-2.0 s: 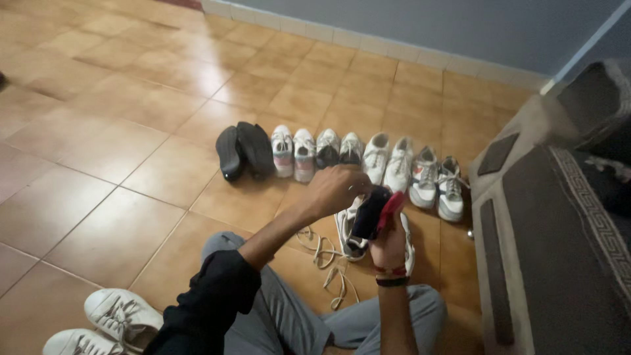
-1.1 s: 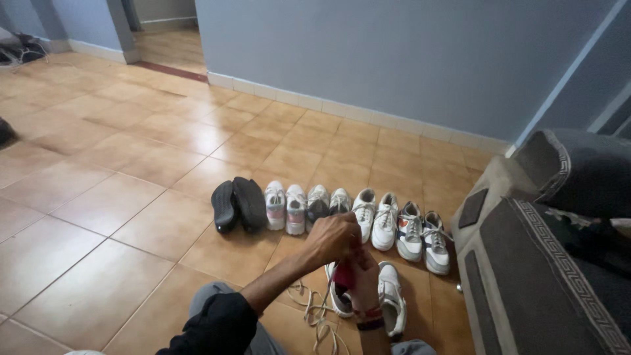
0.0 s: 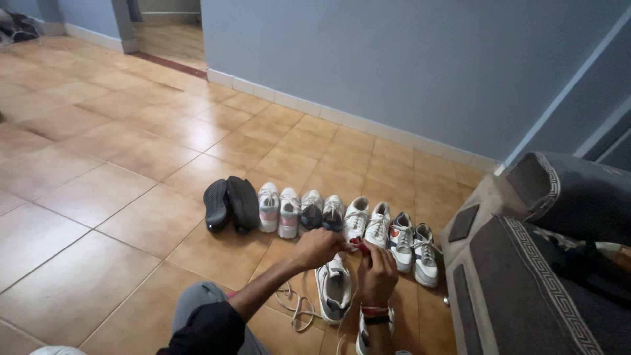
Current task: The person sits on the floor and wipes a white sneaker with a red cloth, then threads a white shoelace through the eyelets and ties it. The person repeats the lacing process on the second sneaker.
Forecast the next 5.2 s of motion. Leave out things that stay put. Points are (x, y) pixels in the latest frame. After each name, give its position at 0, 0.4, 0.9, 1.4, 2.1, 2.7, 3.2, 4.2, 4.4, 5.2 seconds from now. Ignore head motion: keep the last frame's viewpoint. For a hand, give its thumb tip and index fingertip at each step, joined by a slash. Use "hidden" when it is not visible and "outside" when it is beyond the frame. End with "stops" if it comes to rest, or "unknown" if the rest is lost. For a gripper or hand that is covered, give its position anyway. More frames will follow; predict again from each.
red and navy cloth: (361, 247) (389, 268) (354, 244) (385, 267) (342, 287) (269, 314) stops
white shoelace: (350, 248) (316, 242) (348, 248) (326, 228) (292, 240) (280, 265) (276, 245) (349, 298) (351, 309) (357, 314)
left hand: (347, 248)/(345, 242) (291, 181)/(305, 188) (352, 249)/(346, 254) (314, 203)/(323, 211) (291, 219)/(297, 220) (273, 247)/(270, 250) (280, 250)/(280, 245) (311, 307)/(313, 287) (290, 340)/(293, 325) (339, 316)/(339, 308)
right hand: (366, 250)/(366, 241) (385, 265)/(390, 262) (358, 249)/(361, 239) (383, 265)/(386, 261) (344, 277)/(350, 271) (304, 304)/(309, 292) (301, 259)/(290, 263) (366, 294)/(372, 284) (369, 307)/(377, 300) (383, 311)/(385, 303)

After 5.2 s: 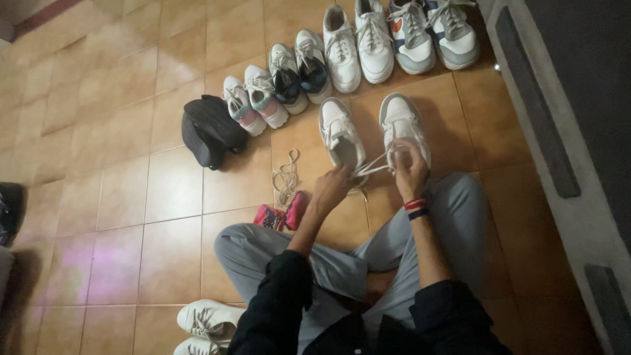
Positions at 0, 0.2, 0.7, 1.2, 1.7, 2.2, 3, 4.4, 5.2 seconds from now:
white shoelace: (371, 170) (364, 176) (357, 184) (350, 203) (333, 194) (357, 174) (377, 191) (352, 179) (351, 180)
white sneaker with grey trim: (341, 138) (338, 154) (332, 172) (332, 172) (332, 172) (332, 172) (332, 172) (334, 185) (335, 186)
left hand: (353, 180)/(351, 171) (330, 199)/(334, 190) (311, 209)/(314, 200) (310, 197)/(314, 189) (310, 188)/(311, 188) (340, 211)/(337, 198) (346, 205)/(348, 192) (342, 186)/(341, 186) (344, 186)/(341, 187)
right hand: (397, 152)/(396, 143) (400, 150)/(400, 144) (416, 150)/(413, 140) (366, 159)/(368, 148) (352, 185)/(348, 182) (383, 164)/(386, 154) (379, 163)/(382, 157) (351, 173)/(350, 171) (352, 175)/(349, 173)

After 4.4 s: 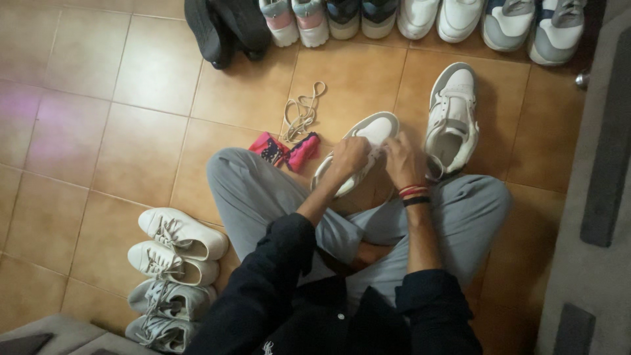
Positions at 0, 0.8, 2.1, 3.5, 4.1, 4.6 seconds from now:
white shoelace: (380, 153) (378, 153) (382, 152) (376, 150) (372, 129) (376, 129)
white sneaker with grey trim: (359, 153) (359, 154) (363, 151) (358, 149) (355, 140) (359, 138)
left hand: (362, 154)/(362, 153) (366, 156)/(363, 155) (351, 177)/(354, 171) (372, 154)/(373, 151) (372, 133)/(366, 129) (373, 128)/(364, 123)
right hand: (386, 148)/(385, 146) (384, 150)/(382, 147) (379, 152)/(382, 145) (379, 140)/(380, 137) (372, 127)/(375, 123) (377, 118)/(378, 117)

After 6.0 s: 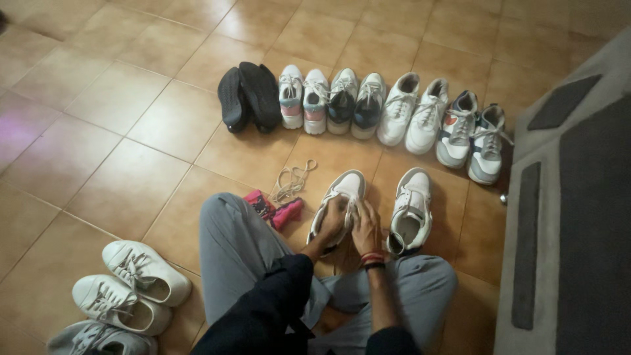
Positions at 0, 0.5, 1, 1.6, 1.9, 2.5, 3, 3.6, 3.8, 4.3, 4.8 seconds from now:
white shoelace: (353, 212) (353, 231) (354, 231) (356, 230) (359, 235) (325, 219) (354, 216) (349, 212) stops
white sneaker with grey trim: (337, 209) (326, 225) (325, 225) (328, 224) (335, 227) (340, 233) (327, 236) (339, 227) stops
left hand: (350, 206)/(345, 199) (334, 224)/(331, 222) (326, 225)/(323, 219) (331, 220)/(328, 220) (325, 246)/(325, 241) (257, 216)/(263, 215) (348, 202)/(347, 183) (338, 225)/(335, 216) (336, 218)/(337, 209) (335, 215)/(337, 207) (331, 222)/(339, 207)
right hand: (355, 212)/(357, 201) (338, 232)/(344, 231) (339, 232)/(343, 233) (326, 244)/(341, 244) (338, 238)/(344, 244) (347, 238)/(359, 237) (382, 216)/(381, 212) (348, 210)/(350, 208) stops

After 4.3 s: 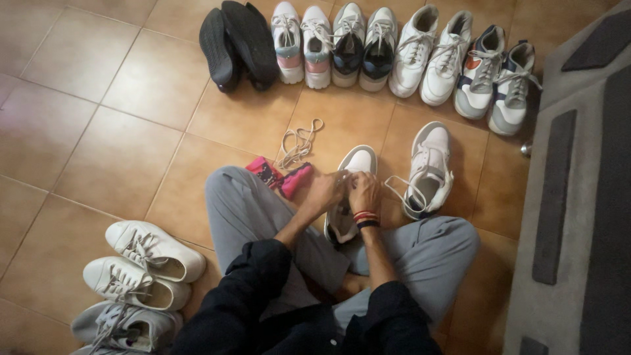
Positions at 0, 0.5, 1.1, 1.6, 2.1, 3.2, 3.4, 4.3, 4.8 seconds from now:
white shoelace: (354, 180) (354, 179) (384, 184) stops

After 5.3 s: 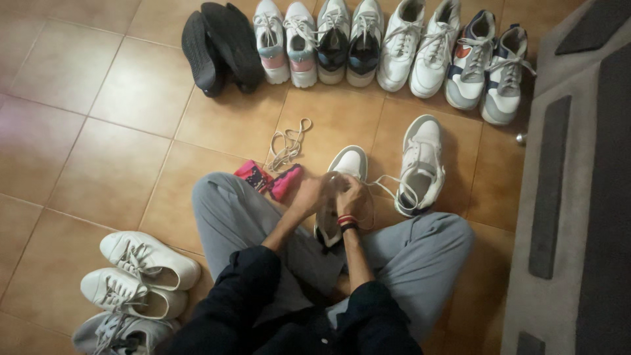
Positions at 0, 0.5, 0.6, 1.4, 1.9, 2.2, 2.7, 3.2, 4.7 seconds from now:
white shoelace: (375, 182) (375, 182) (375, 182) (375, 177) (376, 184) (372, 176) (374, 180) (328, 170) (348, 182)
left hand: (332, 190)/(335, 173) (332, 185)/(334, 171) (331, 186)/(334, 172) (340, 167)/(332, 166) (330, 172)/(329, 167) (315, 144)/(315, 139) (335, 161)/(322, 149) (276, 118)/(279, 125) (296, 86)/(309, 86)
right hand: (337, 175)/(341, 175) (342, 180)/(343, 176) (342, 180)/(343, 176) (341, 178)/(347, 174) (336, 182)/(345, 171) (341, 194)/(345, 177) (347, 188)/(351, 172) (360, 186)/(366, 167) (423, 128)/(450, 114)

